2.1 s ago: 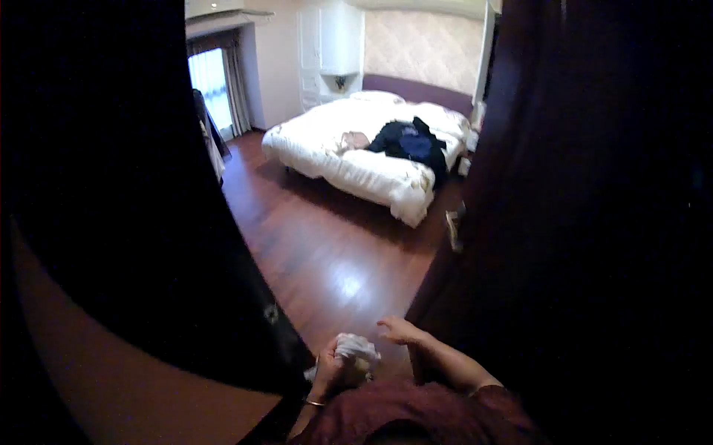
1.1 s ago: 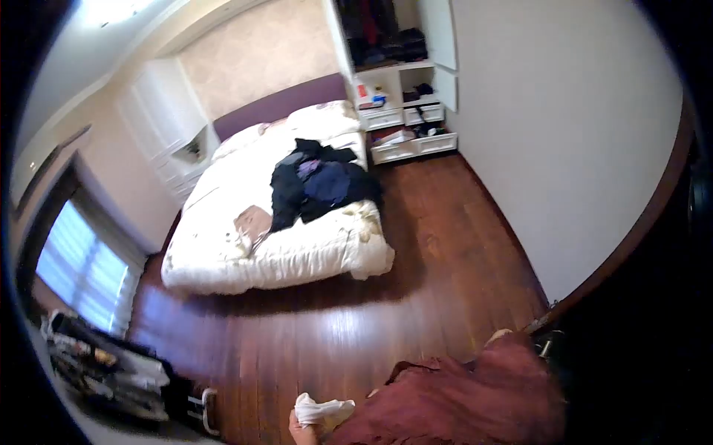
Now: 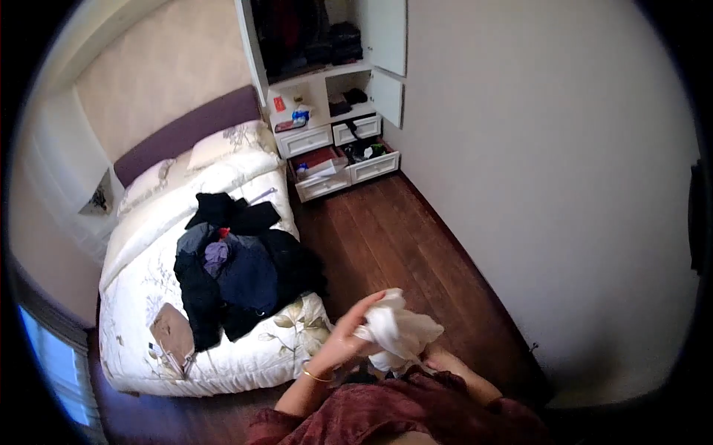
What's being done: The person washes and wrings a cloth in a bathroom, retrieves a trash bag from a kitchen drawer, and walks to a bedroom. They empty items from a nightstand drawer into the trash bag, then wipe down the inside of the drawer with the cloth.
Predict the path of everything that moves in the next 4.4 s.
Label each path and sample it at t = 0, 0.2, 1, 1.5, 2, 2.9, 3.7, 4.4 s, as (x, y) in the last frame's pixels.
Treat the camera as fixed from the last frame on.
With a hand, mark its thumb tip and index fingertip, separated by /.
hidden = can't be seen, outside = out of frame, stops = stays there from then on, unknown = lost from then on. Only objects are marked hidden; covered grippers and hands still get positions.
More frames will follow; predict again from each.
white cloth: (397, 330) (388, 311) (385, 153) (364, 160) (376, 152) (375, 154) (358, 151) (363, 195)
flat grey box with lettering: (320, 168) (320, 168) (320, 168) (320, 168) (320, 168) (324, 166) (334, 223) (335, 234)
left hand: (384, 333)/(386, 294) (334, 299)/(335, 286) (360, 123)/(347, 119) (352, 119)/(354, 121) (327, 143)/(321, 163) (328, 163)/(323, 175) (341, 205)/(343, 217) (345, 162)/(341, 169)
right hand: (411, 332)/(399, 330) (435, 277)/(420, 277) (375, 113)/(373, 108) (359, 124)/(357, 130) (359, 112)/(355, 121) (354, 126)/(354, 134) (339, 128)/(340, 138) (339, 158)/(339, 161)

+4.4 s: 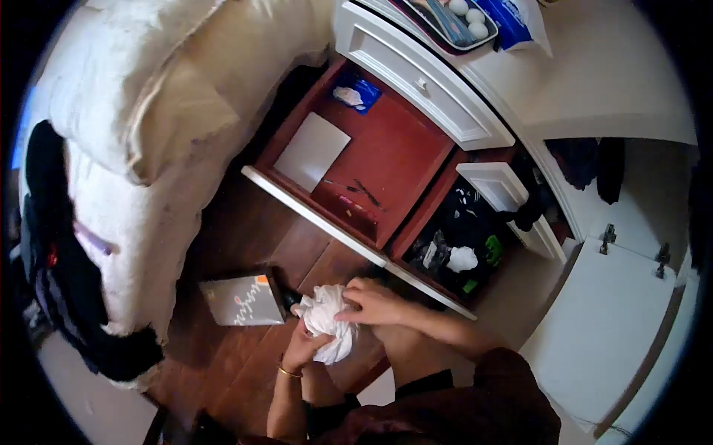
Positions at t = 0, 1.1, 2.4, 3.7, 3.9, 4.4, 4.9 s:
white cloth: (329, 320) (316, 270) stops
bunch of pens: (358, 199) (348, 195) (362, 177) hidden hidden hidden hidden
left hand: (332, 339)/(322, 312) (292, 259)/(293, 243) (301, 242)/(300, 227) (259, 230)/(261, 213) (245, 273)/(258, 267) (281, 340)/(283, 338) outside
right hand: (342, 316)/(347, 298) (348, 195)/(348, 186) (356, 186)/(359, 184) (304, 235)/(294, 215) (291, 241)/(288, 227) (292, 319)/(293, 298) (227, 361)/(235, 350)

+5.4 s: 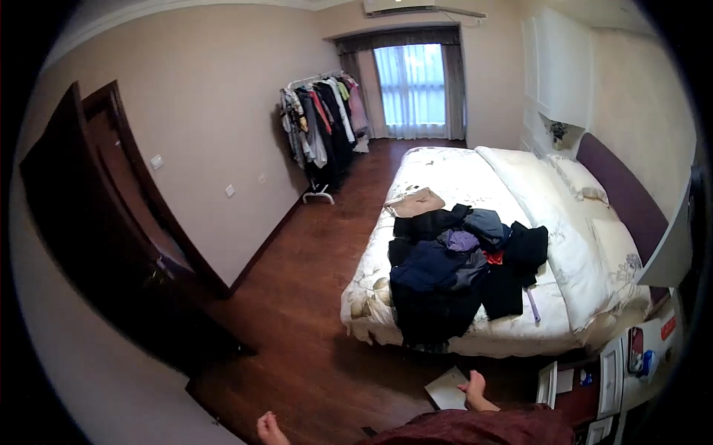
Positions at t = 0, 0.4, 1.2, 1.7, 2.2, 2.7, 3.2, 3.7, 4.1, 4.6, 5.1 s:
left hand: (268, 416)/(271, 414) (257, 314)/(256, 313) (195, 229)/(195, 228) (146, 206)/(146, 208) (120, 219)/(120, 219) (98, 239)/(97, 238) (75, 278)/(74, 277) (60, 317)/(60, 318) (53, 344)/(54, 345) unknown
right hand: (474, 369)/(470, 373) (423, 317)/(421, 322) (245, 218)/(244, 223) (168, 244)/(169, 250) (145, 246)/(146, 250) (111, 259)/(112, 262) (89, 294)/(90, 297) (66, 311)/(67, 313) (60, 343)/(61, 344) (55, 347)/(56, 348) unknown

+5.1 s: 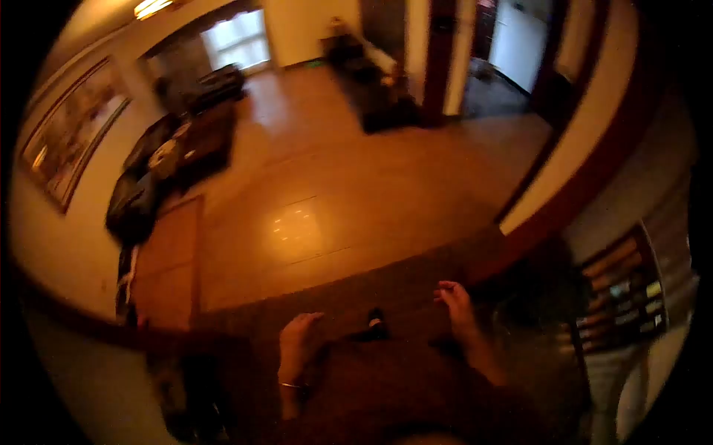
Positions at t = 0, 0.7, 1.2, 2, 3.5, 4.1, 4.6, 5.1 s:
left hand: (322, 330)/(322, 317) (403, 172)/(404, 166) (442, 120)/(444, 114) (542, 116)/(545, 116) (662, 198)/(664, 200) (667, 222)/(667, 221) (684, 248)/(685, 250) (682, 247)/(681, 246)
right hand: (443, 290)/(440, 285) (490, 170)/(487, 170) (502, 145)/(500, 146) (572, 130)/(571, 131) (657, 223)/(657, 224) (678, 242)/(678, 242) (682, 267)/(682, 267) (688, 253)/(688, 253)

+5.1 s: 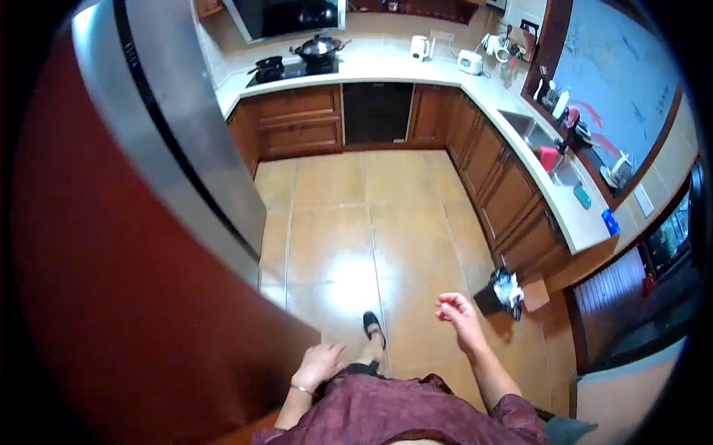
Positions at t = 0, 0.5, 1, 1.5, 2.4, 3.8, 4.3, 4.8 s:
wide brown wooden drawer: (301, 137) (301, 137) (301, 137) (298, 132) (293, 144) (288, 150) stops
black plastic bag: hidden hidden hidden hidden (285, 128) (291, 127) (288, 126) (268, 131)
crumpled black plastic bag: hidden hidden hidden hidden hidden (305, 137) (292, 144) (287, 139)
left hand: (346, 363)/(344, 346) (349, 178)/(349, 173) (303, 152)/(300, 152) (289, 126)/(287, 125) (294, 131)/(289, 136) (285, 124)/(286, 129) (290, 132)/(288, 137) (275, 135)/(267, 142)
right hand: (444, 306)/(441, 299) (429, 179)/(430, 180) (332, 117)/(333, 118) (295, 124)/(296, 122) (302, 126)/(300, 124) (304, 131)/(304, 136) (287, 136)/(290, 138) (294, 131)/(289, 127)

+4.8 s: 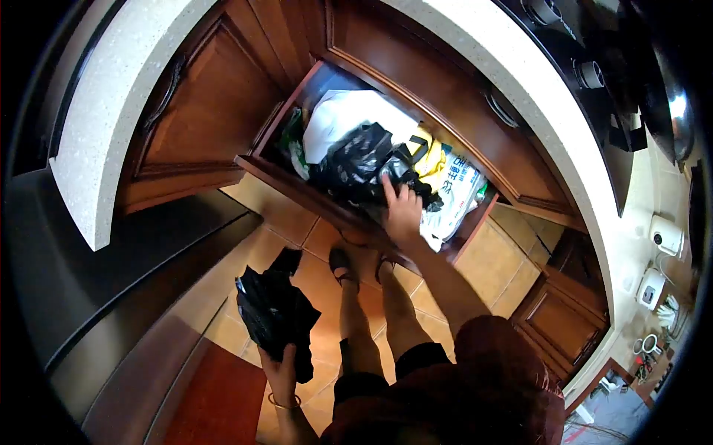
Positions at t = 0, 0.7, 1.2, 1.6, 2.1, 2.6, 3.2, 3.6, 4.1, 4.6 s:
wide brown wooden drawer: (343, 217) (341, 215) (202, 399) hidden hidden hidden hidden hidden hidden hidden
black plastic bag: (276, 313) (227, 385) outside hidden outside outside outside outside hidden hidden
left hand: (291, 346)/(266, 327) (265, 418)/(231, 402) outside unknown
right hand: (390, 206)/(387, 177) (361, 241)/(355, 232) (192, 410)/(195, 394) unknown

